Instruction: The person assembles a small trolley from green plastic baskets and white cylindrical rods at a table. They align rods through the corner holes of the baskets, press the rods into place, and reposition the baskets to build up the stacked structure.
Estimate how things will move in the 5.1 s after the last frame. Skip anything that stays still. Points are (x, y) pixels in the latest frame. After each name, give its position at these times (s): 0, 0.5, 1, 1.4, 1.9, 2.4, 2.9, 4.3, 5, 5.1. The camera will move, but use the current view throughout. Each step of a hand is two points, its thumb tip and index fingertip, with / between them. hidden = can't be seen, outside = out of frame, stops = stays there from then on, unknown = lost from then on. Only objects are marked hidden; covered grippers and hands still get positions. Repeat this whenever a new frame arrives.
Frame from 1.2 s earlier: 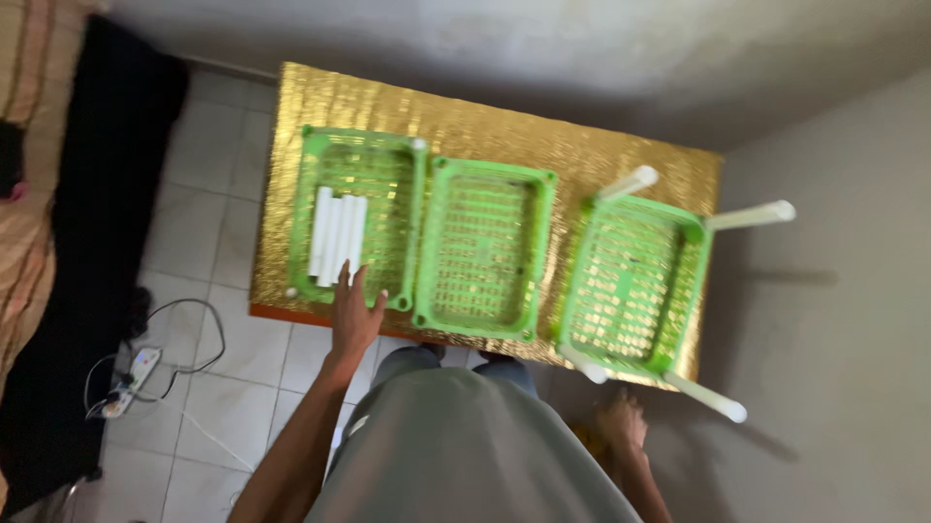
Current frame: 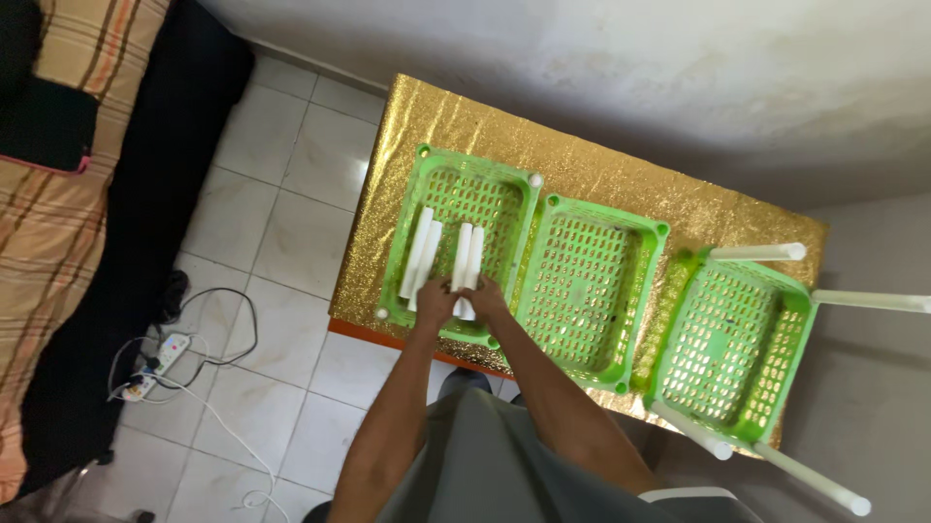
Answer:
green plastic basket: (585, 293) (585, 293) (585, 293) (585, 293) (585, 293) (585, 293) (592, 285) (852, 391) (826, 370) (830, 372)
white cylindrical rod: (461, 261) (477, 271) (555, 297) (479, 274) (462, 279) stops
white cylindrical rod: (473, 266) (519, 280) (622, 340) (512, 298) (473, 295) stops
left hand: (473, 284)/(461, 272) (475, 302)/(471, 283) (545, 320)/(545, 305) (483, 301)/(475, 285) (458, 300)/(451, 284) (514, 355)/(491, 349) (530, 344)/(507, 345) (768, 324)/(742, 327) (738, 314)/(720, 308) (742, 318)/(724, 310)
right hand: (451, 282)/(465, 264) (514, 302)/(515, 284) (612, 355)/(601, 349) (504, 311)/(511, 298) (505, 344)/(506, 334) (598, 380)/(576, 369) (599, 353)/(584, 355) (813, 501)/(777, 488) (813, 469)/(773, 460) (816, 471)/(777, 461)

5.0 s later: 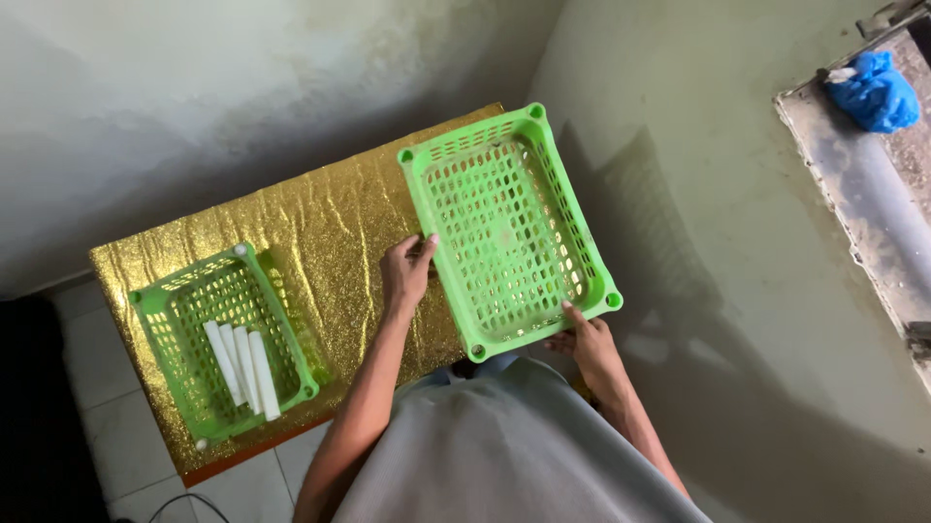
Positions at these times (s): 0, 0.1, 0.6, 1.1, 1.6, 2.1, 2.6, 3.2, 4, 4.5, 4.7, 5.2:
green plastic basket: (508, 232) (511, 232) (514, 235) (512, 233) (508, 234) (510, 229) (508, 230) (505, 235) (493, 207) (378, 233) (403, 244) (388, 258)
green basket with four white legs: hidden hidden hidden hidden hidden hidden hidden hidden (500, 253) (537, 218) (549, 213) (526, 223)
left hand: (432, 240)/(430, 241) (435, 241)/(433, 241) (444, 241)/(441, 243) (412, 207)/(398, 200) (411, 151)/(399, 154) (402, 153)/(401, 155) (404, 152)/(402, 156) (424, 269)/(386, 269) (437, 277)/(437, 280) (372, 312)/(384, 310) (389, 310)/(401, 310) (403, 300)/(414, 301)
right hand: (569, 305)/(554, 316) (572, 304)/(557, 315) (579, 307)/(564, 316) (639, 267)/(648, 287) (568, 99)/(557, 110) (539, 93)/(532, 129) (539, 99)/(523, 132) (580, 175)/(572, 187) (535, 259)/(536, 263) (586, 241)/(597, 242) (594, 242)/(607, 242) (556, 267)/(576, 250)

